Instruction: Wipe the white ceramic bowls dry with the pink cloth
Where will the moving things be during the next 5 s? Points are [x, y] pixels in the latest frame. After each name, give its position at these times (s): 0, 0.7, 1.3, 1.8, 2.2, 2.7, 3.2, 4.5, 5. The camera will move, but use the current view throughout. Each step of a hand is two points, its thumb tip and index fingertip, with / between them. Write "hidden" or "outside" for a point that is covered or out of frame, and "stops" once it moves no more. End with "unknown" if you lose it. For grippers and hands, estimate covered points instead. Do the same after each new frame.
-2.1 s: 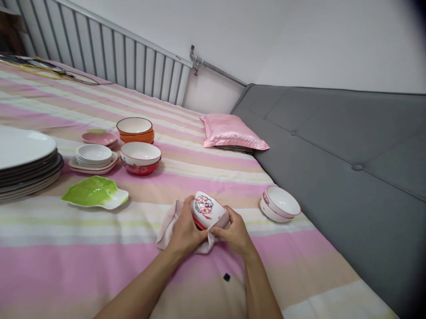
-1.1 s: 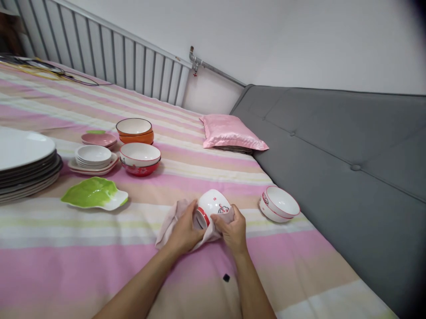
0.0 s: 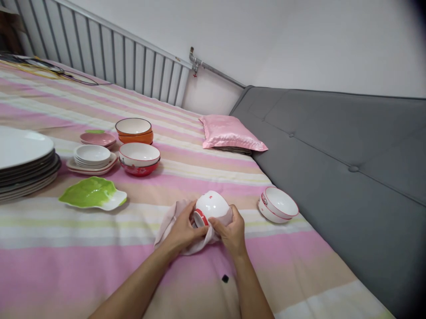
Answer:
pale pink cloth: [176, 225] [173, 227] [173, 227] [173, 227] [174, 228] [208, 231] [206, 225] [200, 233] [201, 235]
left hand: [209, 226]/[204, 198] [201, 226]/[210, 198] [209, 231]/[202, 197] [199, 226]/[207, 197] [198, 226]/[204, 196] [203, 225]/[200, 195] [197, 220]/[196, 194] [197, 214]/[196, 197] [199, 218]/[205, 200]
right hand: [210, 217]/[221, 215] [208, 219]/[223, 216] [207, 224]/[223, 217] [205, 222]/[223, 215] [217, 218]/[227, 201] [223, 216]/[228, 208] [207, 221]/[220, 198] [211, 219]/[224, 211] [209, 220]/[225, 212]

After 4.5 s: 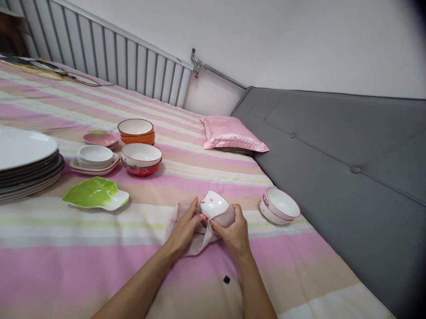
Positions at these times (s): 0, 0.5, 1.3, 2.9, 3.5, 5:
white bowl with red rim and cartoon print: [215, 208] [216, 209] [214, 210] [214, 213] [217, 213] [223, 219]
pale pink cloth: [201, 234] [202, 236] [199, 236] [196, 238] [182, 226] [190, 225]
left hand: [198, 214]/[197, 197] [201, 218]/[206, 201] [199, 207]/[199, 196] [204, 209]/[203, 198] [225, 234]/[214, 208] [230, 238]/[222, 216]
right hand: [212, 220]/[225, 211] [211, 220]/[226, 212] [207, 223]/[224, 214] [208, 225]/[224, 216] [211, 222]/[225, 216] [246, 212]/[237, 223]

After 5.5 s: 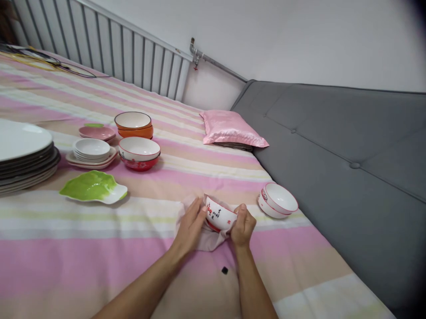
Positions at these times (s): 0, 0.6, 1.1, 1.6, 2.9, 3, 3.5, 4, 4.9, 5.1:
white bowl with red rim and cartoon print: [219, 215] [222, 216] [220, 216] [220, 218] [219, 223] [219, 220] [220, 214] [219, 223] [224, 207] [212, 220]
pale pink cloth: [205, 236] [190, 218] [190, 217] [208, 237] [229, 234] [228, 232] [224, 234] [231, 231] [222, 233] [224, 236]
left hand: [206, 207]/[206, 197] [218, 218]/[218, 203] [219, 222]/[216, 206] [211, 211]/[209, 197] [212, 227]/[214, 218] [211, 227]/[212, 211] [208, 229]/[208, 197] [206, 234]/[216, 205] [218, 222]/[207, 194] [213, 215]/[206, 197]
right hand: [244, 207]/[233, 216] [246, 209]/[235, 220] [245, 207]/[234, 220] [243, 210]/[234, 222] [228, 208]/[225, 211] [227, 211]/[224, 211] [224, 211]/[224, 208] [232, 211]/[230, 205] [226, 209]/[226, 202] [225, 214]/[221, 206]

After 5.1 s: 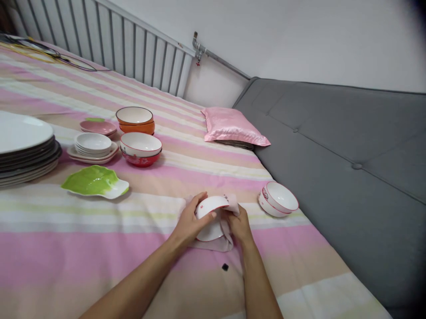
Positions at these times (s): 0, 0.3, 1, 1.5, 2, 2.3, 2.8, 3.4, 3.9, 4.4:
white bowl with red rim and cartoon print: [213, 216] [211, 217] [200, 205] [202, 206] [203, 201] [203, 202] [211, 206] [213, 209] [213, 210] [211, 207]
pale pink cloth: [224, 232] [223, 232] [213, 221] [211, 229] [208, 221] [218, 218] [204, 235] [204, 243] stops
left hand: [215, 212]/[208, 193] [207, 216]/[211, 200] [194, 197]/[199, 197] [195, 194]/[200, 196] [197, 194]/[202, 193] [195, 196]/[200, 192] [204, 201]/[206, 199] [208, 205]/[207, 201] [204, 202]/[206, 201] [205, 202]/[206, 199]
right hand: [226, 211]/[222, 203] [223, 210]/[217, 203] [217, 206]/[226, 194] [218, 210]/[215, 209] [222, 203]/[222, 201] [239, 202]/[235, 197] [203, 211]/[212, 197] [201, 213]/[206, 199] [211, 231]/[198, 229] [211, 215]/[203, 208]

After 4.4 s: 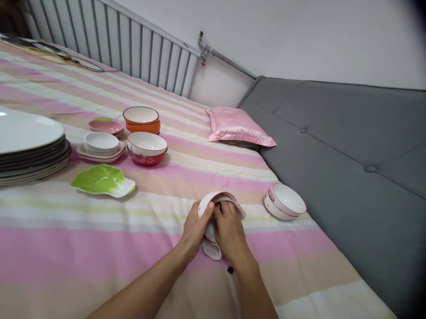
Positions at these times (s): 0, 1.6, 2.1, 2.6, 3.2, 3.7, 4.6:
white bowl with red rim and cartoon print: [217, 207] [225, 212] [205, 197] [223, 222] [224, 226] [224, 229] [229, 222]
pale pink cloth: [212, 245] hidden hidden [253, 230] [225, 233] [225, 230] [233, 250]
left hand: [211, 203]/[211, 200] [230, 226]/[218, 196] [195, 189]/[194, 188] [226, 214]/[216, 204] [230, 231]/[231, 218] [221, 243]/[227, 227] [220, 244]/[229, 208]

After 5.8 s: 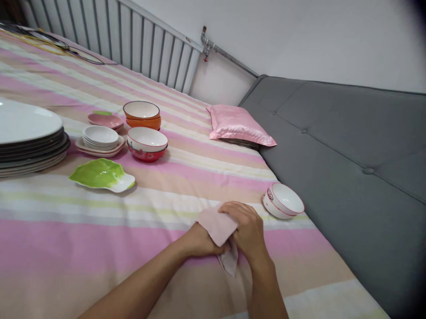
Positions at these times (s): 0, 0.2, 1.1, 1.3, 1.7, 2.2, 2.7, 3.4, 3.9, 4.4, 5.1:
white bowl with red rim and cartoon print: hidden hidden [226, 227] [231, 225] [233, 227] [228, 228] [227, 229] [236, 218] [232, 223] stops
pale pink cloth: [220, 229] [224, 228] [228, 221] [236, 213] [236, 210] [227, 228] [232, 224] [232, 248] [241, 212] [219, 226] [230, 252]
left hand: [226, 248]/[232, 232] [224, 242]/[229, 225] [225, 239]/[232, 223] [227, 245]/[227, 211] [227, 247]/[227, 212] [227, 241]/[224, 220] [226, 243]/[224, 219] [235, 247]/[225, 200] [224, 243]/[224, 207] [225, 233]/[225, 218] [222, 241]/[222, 213]
right hand: [232, 219]/[218, 212] [238, 218]/[225, 209] [234, 218]/[224, 207] [239, 215]/[234, 203] [241, 216]/[236, 204] [233, 213]/[222, 211] [237, 215]/[227, 208] [239, 205]/[236, 200] [239, 211]/[235, 201] [225, 212]/[212, 211] [236, 210]/[232, 202]

